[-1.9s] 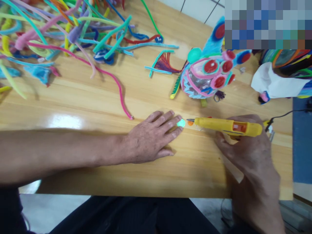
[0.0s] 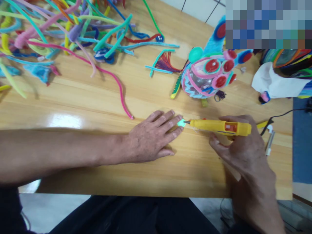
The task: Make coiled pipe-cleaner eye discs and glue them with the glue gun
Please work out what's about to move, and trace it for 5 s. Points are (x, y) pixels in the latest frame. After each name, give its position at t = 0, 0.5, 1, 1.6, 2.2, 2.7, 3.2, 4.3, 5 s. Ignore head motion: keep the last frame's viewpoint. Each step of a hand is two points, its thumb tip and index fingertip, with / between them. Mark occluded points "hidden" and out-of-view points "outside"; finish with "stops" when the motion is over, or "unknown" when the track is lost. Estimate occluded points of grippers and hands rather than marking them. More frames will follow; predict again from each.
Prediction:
yellow hot glue gun: (219, 127) (218, 126) (216, 126) (215, 127) (217, 126) (216, 127) (216, 127) (238, 126) (230, 126)
right hand: (210, 132)/(218, 120) (216, 130)/(217, 123) (217, 130)/(217, 123) (217, 130)/(213, 124) (214, 129)/(216, 123) (216, 130)/(217, 124) (220, 130)/(218, 126) (217, 131)/(226, 126) (222, 141)/(222, 136)

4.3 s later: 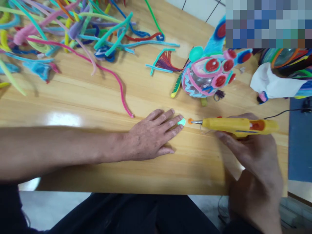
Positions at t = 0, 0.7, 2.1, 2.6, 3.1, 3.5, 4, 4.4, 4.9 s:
yellow hot glue gun: (236, 125) (229, 125) hidden (218, 124) (218, 124) (218, 124) (216, 124) stops
right hand: (216, 130)/(225, 125) (221, 139)/(221, 135) unknown

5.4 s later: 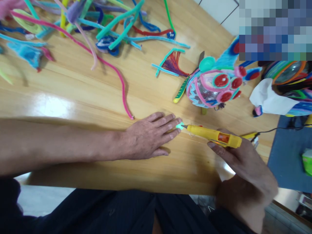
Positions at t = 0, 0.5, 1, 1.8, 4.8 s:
yellow hot glue gun: (213, 135) (212, 135) (212, 135) (210, 129) (213, 133)
right hand: (209, 142)/(212, 147) (209, 142)/(211, 147) (209, 142)/(211, 146) (207, 140)/(208, 140) (208, 141)/(211, 144)

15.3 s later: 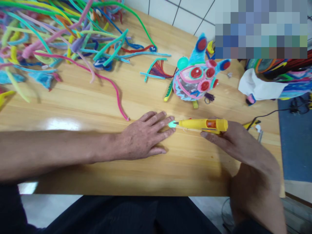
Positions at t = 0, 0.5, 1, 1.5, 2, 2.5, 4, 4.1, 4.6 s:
yellow hot glue gun: (201, 124) (222, 116) (201, 119) (186, 125) (182, 125) (182, 126) (201, 130) stops
left hand: (165, 150)/(173, 130) (166, 149)/(174, 130) (175, 157)/(187, 138) (165, 139)/(190, 137) (156, 137)/(184, 136) (156, 136)/(182, 135) (165, 144)/(170, 132) (166, 145)/(173, 131) (168, 150)/(172, 130)
right hand: (201, 133)/(205, 136) (211, 126)/(207, 125) (196, 123)/(195, 112) (190, 129)/(185, 121) (190, 128)/(184, 121) (189, 128)/(183, 121) (200, 137)/(203, 137) stops

